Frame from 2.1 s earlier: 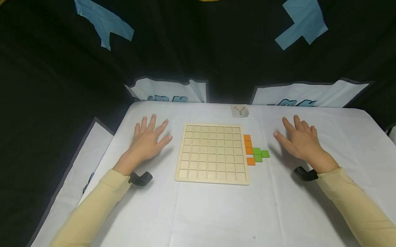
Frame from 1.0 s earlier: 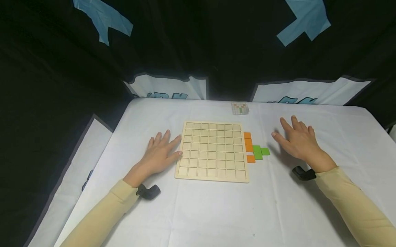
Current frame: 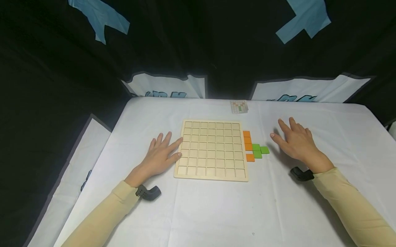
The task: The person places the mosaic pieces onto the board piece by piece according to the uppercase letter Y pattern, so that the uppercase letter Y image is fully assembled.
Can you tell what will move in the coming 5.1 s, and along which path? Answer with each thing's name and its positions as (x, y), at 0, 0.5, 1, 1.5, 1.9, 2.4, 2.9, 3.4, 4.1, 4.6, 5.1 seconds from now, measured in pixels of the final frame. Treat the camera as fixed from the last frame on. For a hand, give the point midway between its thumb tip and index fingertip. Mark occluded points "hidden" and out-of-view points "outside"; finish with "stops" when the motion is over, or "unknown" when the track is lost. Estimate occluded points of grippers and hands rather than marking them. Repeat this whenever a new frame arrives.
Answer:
green square tile: (265, 150) (265, 150) (265, 150) (265, 150) (264, 149) (264, 149) (264, 150) (265, 148) (250, 144) (232, 146) (218, 149)
right hand: (270, 128) (269, 129) (262, 133) (258, 142) (258, 149) (258, 150) (258, 150) (259, 149) (244, 145) (228, 146) (214, 149)

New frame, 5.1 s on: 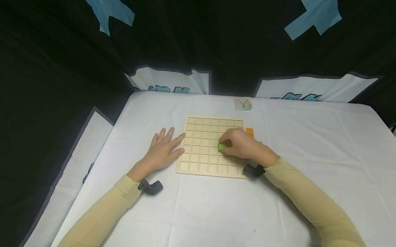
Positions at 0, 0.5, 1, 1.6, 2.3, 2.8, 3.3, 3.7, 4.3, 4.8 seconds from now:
green square tile: (222, 146) (215, 153) (213, 158) stops
right hand: (217, 146) (210, 153) (207, 157) (207, 158) (207, 158) (207, 158) (225, 147) (243, 144) (256, 140) (254, 141)

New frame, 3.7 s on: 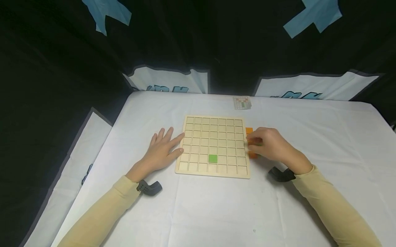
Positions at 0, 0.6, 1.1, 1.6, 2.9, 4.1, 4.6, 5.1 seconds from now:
green square tile: (259, 144) (259, 144) (258, 144) (258, 143) (258, 141) (223, 143) (213, 148) (213, 149)
right hand: (243, 143) (255, 140) (254, 141) (253, 142) (251, 141) (219, 144) (209, 150) (207, 150)

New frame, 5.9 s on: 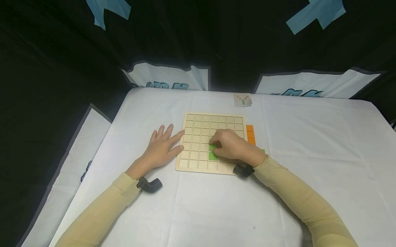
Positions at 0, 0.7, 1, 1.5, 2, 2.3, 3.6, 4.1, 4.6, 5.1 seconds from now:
green square tile: (260, 154) (260, 154) (260, 154) (260, 154) (260, 154) (260, 153) (261, 153) (262, 150) (260, 147) (250, 143)
right hand: (207, 147) (215, 140) (226, 137) (242, 140) (251, 146) (253, 150) (253, 153) (255, 151) (253, 148) (244, 143)

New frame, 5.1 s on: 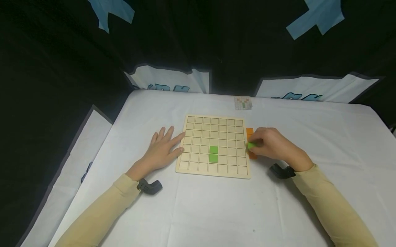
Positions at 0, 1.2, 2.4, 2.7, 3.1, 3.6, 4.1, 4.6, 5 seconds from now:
green square tile: (251, 145) (219, 138) (214, 140) stops
right hand: (244, 146) (218, 140) (211, 141) (209, 143) (208, 143) (208, 142) (212, 143) stops

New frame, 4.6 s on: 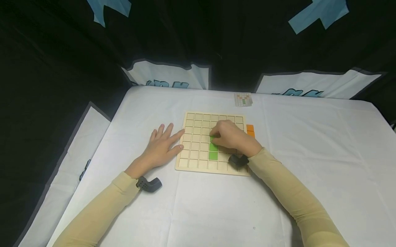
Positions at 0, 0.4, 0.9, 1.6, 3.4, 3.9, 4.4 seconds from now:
right hand: (211, 140) (211, 140) (212, 140) (227, 128) (243, 127) stops

